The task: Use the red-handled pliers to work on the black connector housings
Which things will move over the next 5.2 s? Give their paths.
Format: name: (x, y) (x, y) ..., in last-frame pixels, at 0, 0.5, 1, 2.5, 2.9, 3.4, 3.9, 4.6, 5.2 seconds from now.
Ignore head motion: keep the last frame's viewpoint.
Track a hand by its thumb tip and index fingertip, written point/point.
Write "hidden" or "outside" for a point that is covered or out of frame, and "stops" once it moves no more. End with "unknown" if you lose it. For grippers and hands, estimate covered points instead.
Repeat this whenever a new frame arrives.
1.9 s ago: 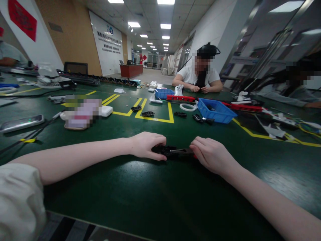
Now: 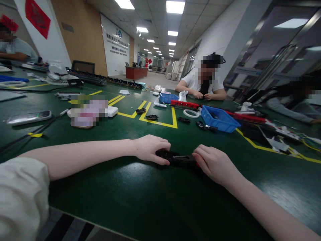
red-handled needle-nose pliers: (191, 159) (189, 159) (191, 160) (192, 159) (195, 158) (193, 157) (197, 158) (200, 161) (197, 159)
right hand: (193, 153)/(195, 159) (191, 154)/(194, 160) (193, 154)/(195, 160) (194, 151)/(195, 157) (196, 150)/(196, 155) (194, 150)/(195, 153) (200, 154)/(195, 151) (208, 167)/(202, 147) (204, 166)/(202, 140)

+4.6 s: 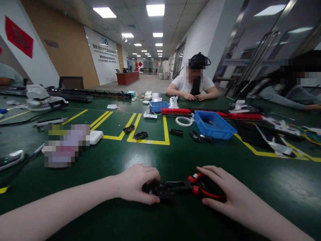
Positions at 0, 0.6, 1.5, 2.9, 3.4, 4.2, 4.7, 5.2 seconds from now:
red-handled needle-nose pliers: (195, 185) (192, 181) (192, 181) (186, 177) (191, 178) (194, 176) stops
black connector housing: (159, 189) (155, 184) (157, 185) (152, 173) (155, 174) (157, 170) (155, 169) (154, 169)
left hand: (157, 202)/(157, 185) (155, 195)/(155, 180) (155, 196)/(159, 179) (157, 178)/(158, 169) (154, 179)/(159, 173) (153, 174)/(156, 171) (153, 170)/(154, 170) (151, 170)/(151, 171)
right hand: (203, 197)/(195, 169) (198, 196)/(194, 160) (207, 194)/(198, 164) (195, 189)/(194, 169) (201, 189)/(197, 169) (177, 146)/(177, 149) (161, 137)/(164, 136) (159, 126)/(159, 125)

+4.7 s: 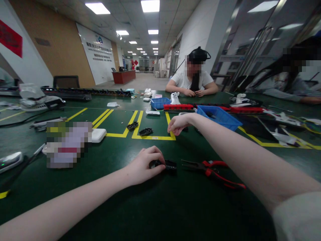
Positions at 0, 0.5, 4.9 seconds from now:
right hand: (167, 133)/(169, 132) (165, 121)/(165, 121) unknown

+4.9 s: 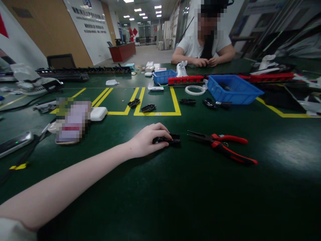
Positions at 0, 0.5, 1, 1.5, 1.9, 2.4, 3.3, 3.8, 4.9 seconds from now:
red-handled needle-nose pliers: (217, 142) (216, 142) (213, 140) (205, 146) (205, 144) (203, 146) (205, 145) stops

